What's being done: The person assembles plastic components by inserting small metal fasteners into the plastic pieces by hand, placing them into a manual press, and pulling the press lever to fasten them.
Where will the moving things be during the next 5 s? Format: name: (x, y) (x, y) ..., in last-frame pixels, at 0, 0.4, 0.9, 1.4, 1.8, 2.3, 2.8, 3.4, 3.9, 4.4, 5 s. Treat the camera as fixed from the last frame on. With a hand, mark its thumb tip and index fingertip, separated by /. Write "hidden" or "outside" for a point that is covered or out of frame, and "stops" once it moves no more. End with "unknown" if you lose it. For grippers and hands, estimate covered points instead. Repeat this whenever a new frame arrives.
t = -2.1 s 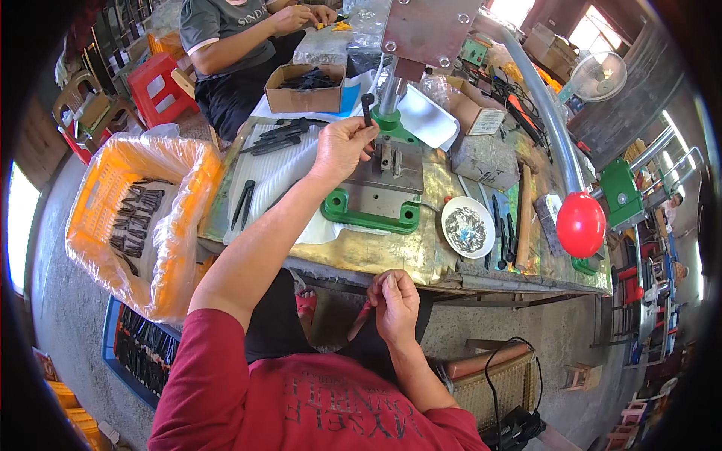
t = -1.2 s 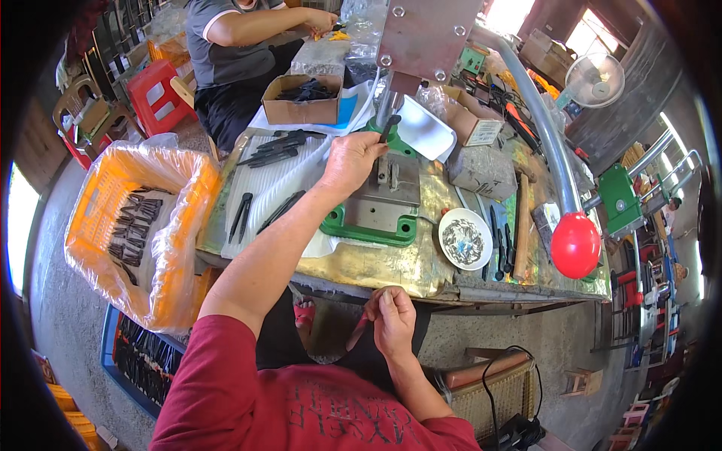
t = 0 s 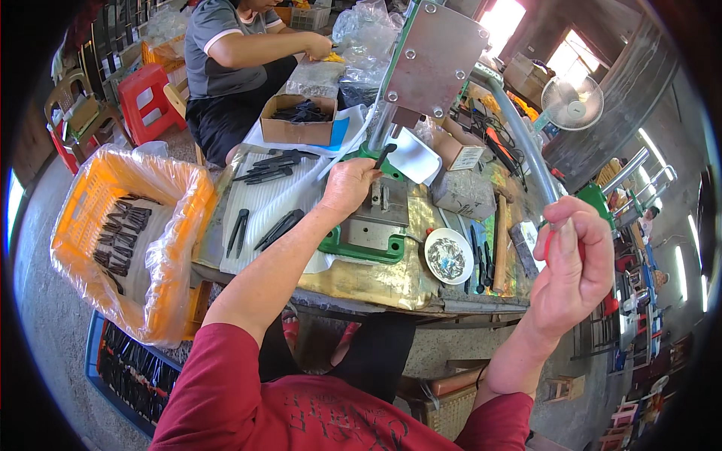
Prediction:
press lever with red ball knob: (531, 156) (535, 154) (479, 170) (529, 154) (484, 173) (508, 160) (523, 157) (525, 164) stops
black plastic stick piece: (379, 162) (379, 163) (379, 163) (379, 163) (382, 164) (379, 163) (341, 151) (299, 171) (288, 209) (290, 218) hidden
left hand: (379, 173)/(376, 170) (378, 174)/(374, 168) (378, 175)/(374, 170) (378, 174)/(375, 168) (382, 173)/(376, 170) (378, 172)/(374, 169) (352, 156)/(355, 162) (310, 176)/(319, 178) (288, 223)/(286, 215) (292, 229)/(286, 223) (268, 177)/(268, 173)
right hand: (561, 225)/(563, 228) (568, 229)/(556, 241) (444, 245)/(453, 249) (569, 206)/(553, 223) (461, 242)/(469, 248) (506, 244)/(506, 248) (553, 254)/(544, 230) (537, 288)/(532, 259) (451, 293)/(444, 281) (443, 294)/(434, 285) (430, 297)/(422, 290)

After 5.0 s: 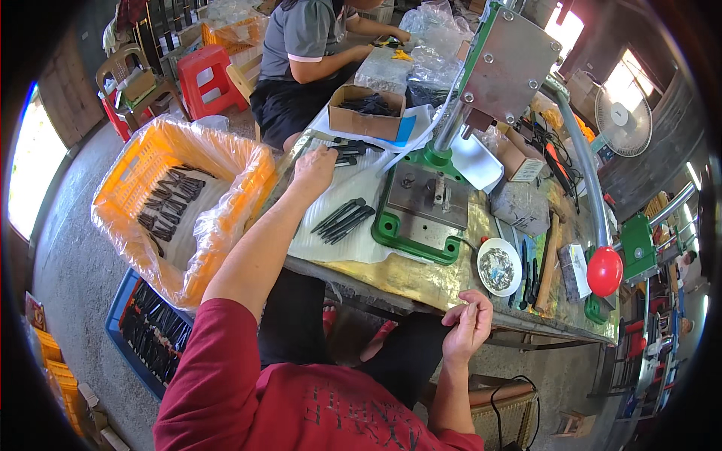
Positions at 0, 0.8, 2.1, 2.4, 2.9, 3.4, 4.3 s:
black plastic stick piece: hidden (402, 302) (385, 323) (385, 319) (385, 312) (385, 310) hidden
left hand: (330, 164)/(330, 160) (389, 305)/(398, 289) (383, 337)/(385, 335) (383, 333)/(385, 333) (384, 324)/(384, 326) (385, 323)/(385, 324) unknown
right hand: (476, 304)/(469, 296) (422, 298)/(420, 290) (498, 263)/(499, 262) (501, 261)/(501, 257) (505, 262)/(508, 259) (497, 259)/(499, 257) (511, 256)/(510, 252)

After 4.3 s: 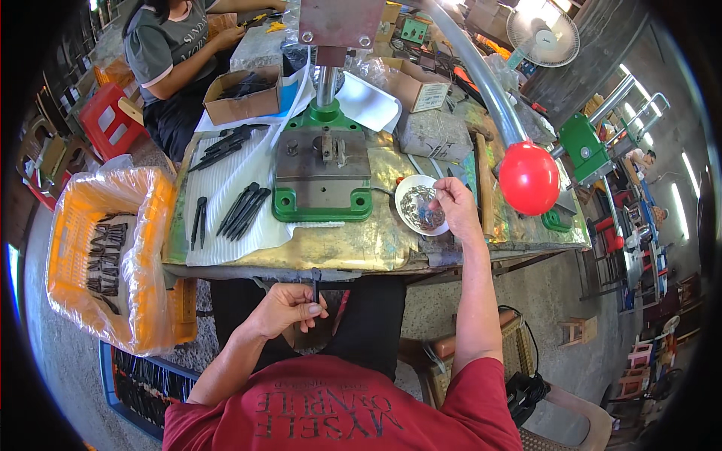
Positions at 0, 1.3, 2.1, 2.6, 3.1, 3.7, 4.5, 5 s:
right hand: (438, 191)/(436, 187) (423, 192)/(422, 190) (442, 190)/(439, 185) (446, 188)/(444, 187) (444, 194)/(444, 191) (425, 199)/(426, 196) (423, 206)/(424, 203) (437, 196)/(440, 192)

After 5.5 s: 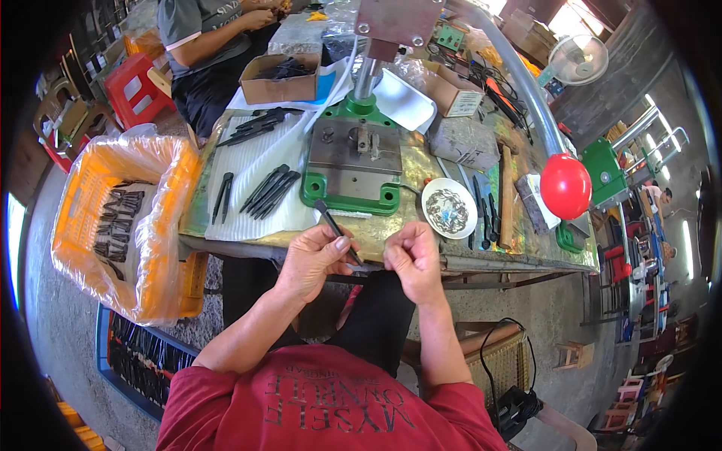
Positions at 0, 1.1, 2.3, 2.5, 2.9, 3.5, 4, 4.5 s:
press lever with red ball knob: (534, 101) (534, 101) (534, 101) (534, 101) (534, 101) (534, 101) (534, 101) (521, 85)
black plastic stick piece: (337, 231) (327, 232) (346, 104) (347, 105) (344, 104) (361, 110) stops
left hand: (345, 241)/(348, 236) (338, 240)/(339, 236) (356, 111)/(352, 112) (356, 111)/(354, 110) (354, 111)/(351, 111) (361, 117)/(360, 111) (364, 120)/(361, 114) (367, 119)/(359, 115)
right hand: (390, 246)/(400, 236) (361, 255)/(377, 247) (391, 261)/(388, 256) (391, 262)/(390, 256) (391, 265)/(389, 260) (396, 265)/(394, 260) (590, 258)/(615, 184) (584, 205)/(586, 151)

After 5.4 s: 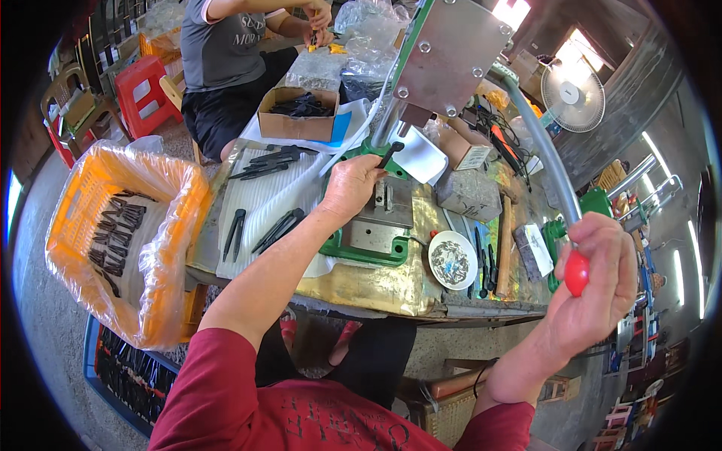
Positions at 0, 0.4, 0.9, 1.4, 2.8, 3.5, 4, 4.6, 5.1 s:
press lever with red ball knob: (548, 156) (489, 169) (528, 151) (534, 160) (545, 157) stops
black plastic stick piece: (384, 161) (385, 164) (385, 156) (322, 152) (328, 251) (342, 275) (343, 276) (347, 279) (341, 293)
black plastic stick piece: (231, 233) (231, 233) (231, 233) (231, 233) (231, 233) (231, 233) (231, 233) (231, 233) (237, 217)
left hand: (383, 171)/(381, 165) (383, 174)/(378, 169) (385, 168)/(381, 161) (338, 157)/(338, 162) (334, 263)/(341, 260) (348, 286)/(346, 292) (350, 287)/(347, 287) (299, 256)/(301, 253) (237, 225)/(231, 224)
right hand: (615, 235)/(588, 245) (450, 247)/(459, 257) (560, 249)/(547, 251) (571, 279)/(573, 235) (372, 269)/(359, 262) (352, 272)/(341, 261) (353, 270)/(343, 258) (358, 273)/(353, 268) (351, 278)/(350, 280)

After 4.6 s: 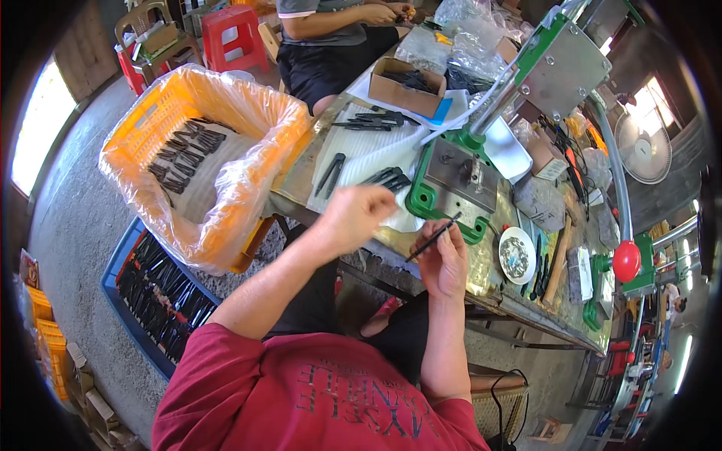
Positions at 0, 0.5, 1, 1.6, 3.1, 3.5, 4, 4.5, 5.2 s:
black plastic stick piece: (433, 238) (422, 250) (416, 247) (422, 249) (449, 219) (455, 215) (457, 210) (463, 206) (465, 204)
black plastic stick piece: (327, 174) (329, 161) (341, 167) (403, 225) (448, 211) (454, 206) (458, 200) (463, 194) (465, 193)
left hand: (393, 205)/(393, 204) (326, 169)/(319, 166) (343, 161)/(352, 157) (409, 229)/(411, 218) (454, 221)/(454, 209) (458, 216)/(459, 203) (462, 210)/(463, 196) (469, 205)/(467, 189) (471, 204)/(470, 190)
right hand: (446, 233)/(441, 229) (436, 238)/(433, 240) (430, 238)/(428, 240) (438, 239)/(436, 242) (468, 208)/(462, 214) (471, 203)/(466, 209) (474, 195)/(470, 201) (478, 189)/(475, 199) (480, 188)/(476, 196)

